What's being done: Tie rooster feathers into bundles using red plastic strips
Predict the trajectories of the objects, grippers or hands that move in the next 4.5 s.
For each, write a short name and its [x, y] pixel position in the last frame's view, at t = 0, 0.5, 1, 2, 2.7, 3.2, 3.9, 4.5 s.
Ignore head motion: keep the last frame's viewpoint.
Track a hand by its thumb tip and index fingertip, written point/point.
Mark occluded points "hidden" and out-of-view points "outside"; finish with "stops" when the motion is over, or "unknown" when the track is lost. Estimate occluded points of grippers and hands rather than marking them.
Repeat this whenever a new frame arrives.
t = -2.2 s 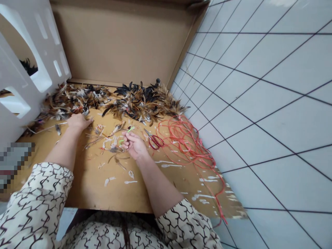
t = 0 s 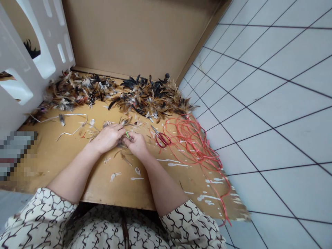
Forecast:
short green plastic strip: [128, 136] [136, 134] [139, 131] [139, 134] [149, 132] [136, 133] [128, 144] [135, 139]
bunch of brown rooster feathers: [121, 138] [124, 131] [126, 130] [128, 126] [121, 124] [125, 123] [129, 125] [132, 127]
left hand: [121, 136]/[121, 138] [118, 124]/[118, 120] [132, 136]/[128, 136] [129, 133]/[125, 135] [123, 126]/[118, 128] [127, 129]/[123, 132] [131, 134]/[126, 135] [131, 137]/[126, 136]
right hand: [123, 139]/[125, 142] [128, 131]/[133, 134] [127, 130]/[132, 135] [129, 129]/[129, 130] [143, 128]/[144, 137] [135, 126]/[129, 127] [123, 131]/[123, 139] [129, 129]/[134, 136]

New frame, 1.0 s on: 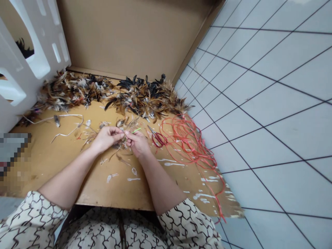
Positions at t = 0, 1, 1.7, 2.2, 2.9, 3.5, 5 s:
short green plastic strip: [135, 131] [136, 134] [145, 131] [132, 133] [124, 144] [131, 139] hidden
bunch of brown rooster feathers: [122, 130] [124, 126] [117, 125] [121, 123] [125, 125] [128, 127] [128, 131]
left hand: [129, 136]/[124, 136] [125, 133]/[121, 135] [119, 126]/[114, 128] [123, 129]/[120, 132] [127, 134]/[122, 135] [127, 137]/[122, 136] [127, 134]/[122, 131]
right hand: [123, 130]/[128, 135] [125, 129]/[125, 130] [139, 128]/[140, 137] [131, 126]/[126, 127] [119, 131]/[119, 140] [125, 129]/[130, 136] [120, 136]/[122, 140]

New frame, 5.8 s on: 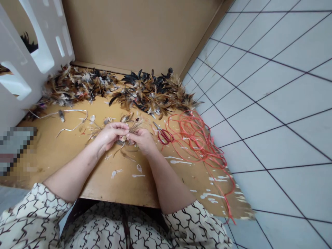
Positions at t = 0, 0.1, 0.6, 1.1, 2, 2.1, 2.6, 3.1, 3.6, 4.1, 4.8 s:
short green plastic strip: hidden hidden [136, 135] [136, 135] [134, 135] [135, 135] [136, 135] [143, 135] [149, 134] [146, 136] [141, 135]
bunch of brown rooster feathers: [134, 127] [134, 127] [139, 125] [139, 125] [139, 125] [139, 125] [138, 125] [131, 123] [126, 116] [129, 118] [133, 123]
left hand: [132, 132]/[128, 129] [132, 132]/[128, 128] [133, 132]/[129, 131] [131, 132]/[127, 131] [133, 130]/[128, 130] [133, 131]/[129, 130] [134, 134]/[130, 133] [132, 131]/[128, 131] [126, 125]/[122, 123] [130, 127]/[126, 126] [133, 130]/[128, 130]
right hand: [125, 134]/[127, 137] [126, 134]/[127, 137] [132, 126]/[134, 131] [132, 126]/[135, 130] [132, 126]/[133, 130] [132, 126]/[133, 131] [131, 126]/[133, 132] [137, 122]/[139, 124] [145, 121]/[145, 122] [142, 128]/[138, 123] [138, 130]/[136, 126]

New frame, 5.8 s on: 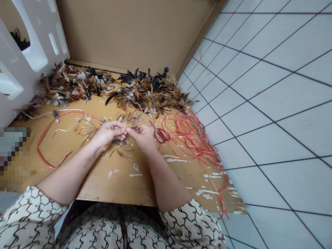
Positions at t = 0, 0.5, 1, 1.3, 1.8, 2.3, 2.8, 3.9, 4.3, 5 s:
short green plastic strip: hidden hidden [133, 141] [132, 141] [139, 133] [139, 135] stops
bunch of brown rooster feathers: [131, 121] [132, 121] [135, 122] [136, 122] [144, 121] stops
left hand: [129, 130]/[124, 128] [130, 134]/[125, 132] [131, 132]/[128, 129] [132, 132]/[127, 129] [120, 120]/[115, 120] [117, 131]/[119, 131] [104, 113]/[104, 114] [87, 106]/[84, 106] [102, 114]/[96, 114] [88, 108]/[81, 106]
right hand: [123, 128]/[126, 131] [124, 129]/[130, 130] [128, 126]/[130, 130] [127, 126]/[130, 130] [137, 120]/[142, 126] [135, 121]/[140, 126] [135, 122]/[140, 127] [132, 123]/[138, 128] stops

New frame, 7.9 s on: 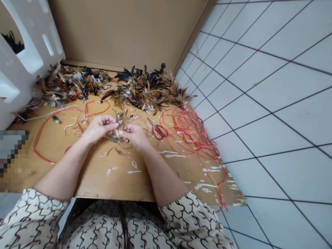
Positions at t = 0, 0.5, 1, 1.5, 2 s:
short green plastic strip: [123, 138] [124, 138] [134, 134] [136, 133] [133, 134]
bunch of brown rooster feathers: [122, 123] [122, 121] [137, 116] [139, 115] [136, 116]
left hand: [122, 126]/[115, 125] [125, 128]/[117, 126] [114, 117]/[112, 118] [116, 120]/[114, 121] [123, 120]/[120, 115]
right hand: [114, 131]/[122, 133] [115, 132]/[122, 134] [128, 121]/[134, 125] [129, 120]/[136, 125] [127, 122]/[132, 127]

